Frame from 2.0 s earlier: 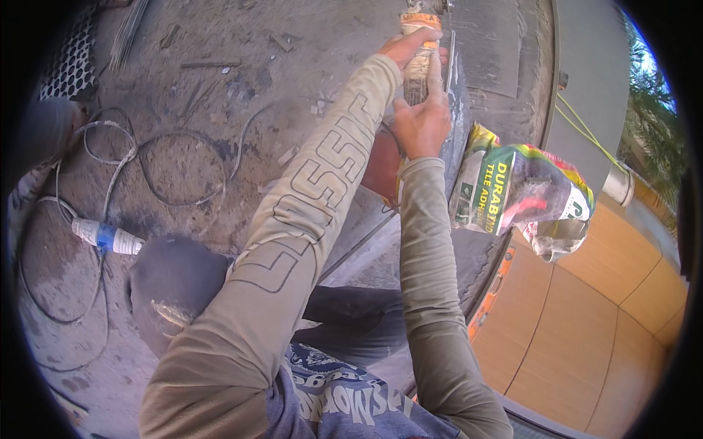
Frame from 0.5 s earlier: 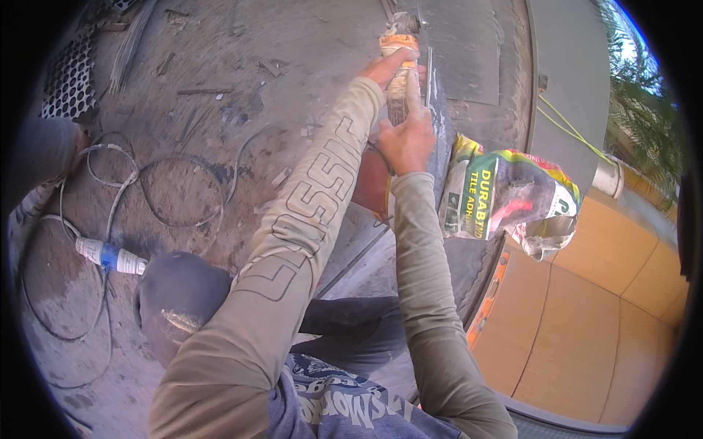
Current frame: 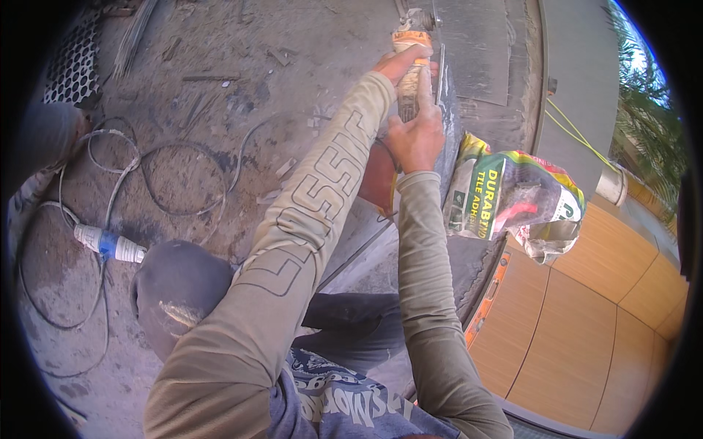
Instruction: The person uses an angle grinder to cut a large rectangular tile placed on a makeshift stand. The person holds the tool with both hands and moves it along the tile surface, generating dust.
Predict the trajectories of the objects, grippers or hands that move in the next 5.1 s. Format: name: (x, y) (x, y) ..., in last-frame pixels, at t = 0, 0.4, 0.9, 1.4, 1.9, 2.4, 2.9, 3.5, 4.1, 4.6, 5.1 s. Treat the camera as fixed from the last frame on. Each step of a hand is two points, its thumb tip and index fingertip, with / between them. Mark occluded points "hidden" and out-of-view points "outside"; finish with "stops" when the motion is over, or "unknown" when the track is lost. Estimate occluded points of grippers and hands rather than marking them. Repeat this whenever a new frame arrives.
right hand: (398, 120)/(428, 73) (398, 123)/(428, 78) (398, 121)/(429, 76) (395, 124)/(428, 81) (393, 119)/(423, 77) (391, 124)/(425, 83) (393, 124)/(428, 81) (395, 127)/(428, 84) (391, 125)/(426, 84) (393, 127)/(425, 85) (394, 132)/(425, 90)

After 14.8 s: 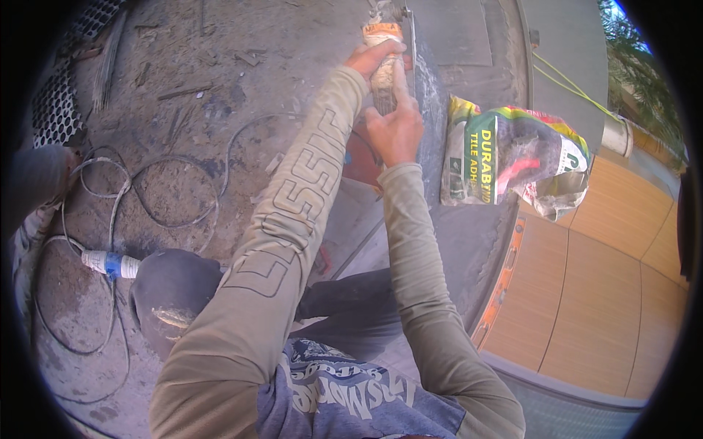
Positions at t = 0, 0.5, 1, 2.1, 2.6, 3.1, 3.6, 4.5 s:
right hand: (371, 110)/(399, 65) (373, 114)/(401, 69) (373, 108)/(400, 63) (373, 98)/(407, 52) (374, 100)/(407, 54) (373, 107)/(405, 61) stops

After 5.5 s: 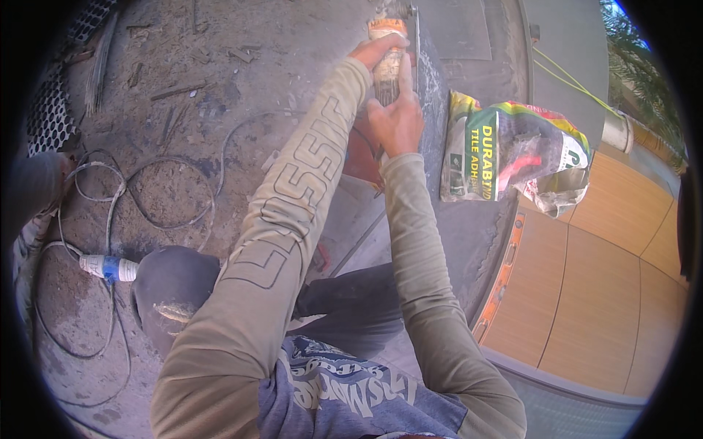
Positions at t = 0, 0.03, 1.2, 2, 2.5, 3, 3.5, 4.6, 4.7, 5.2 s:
right hand: (374, 102)/(409, 58) (374, 100)/(409, 57) (377, 111)/(402, 65) (376, 111)/(404, 66) (377, 113)/(403, 68) (377, 107)/(406, 62) (376, 112)/(405, 67) (378, 105)/(404, 63) (378, 110)/(406, 67) (377, 117)/(408, 71)

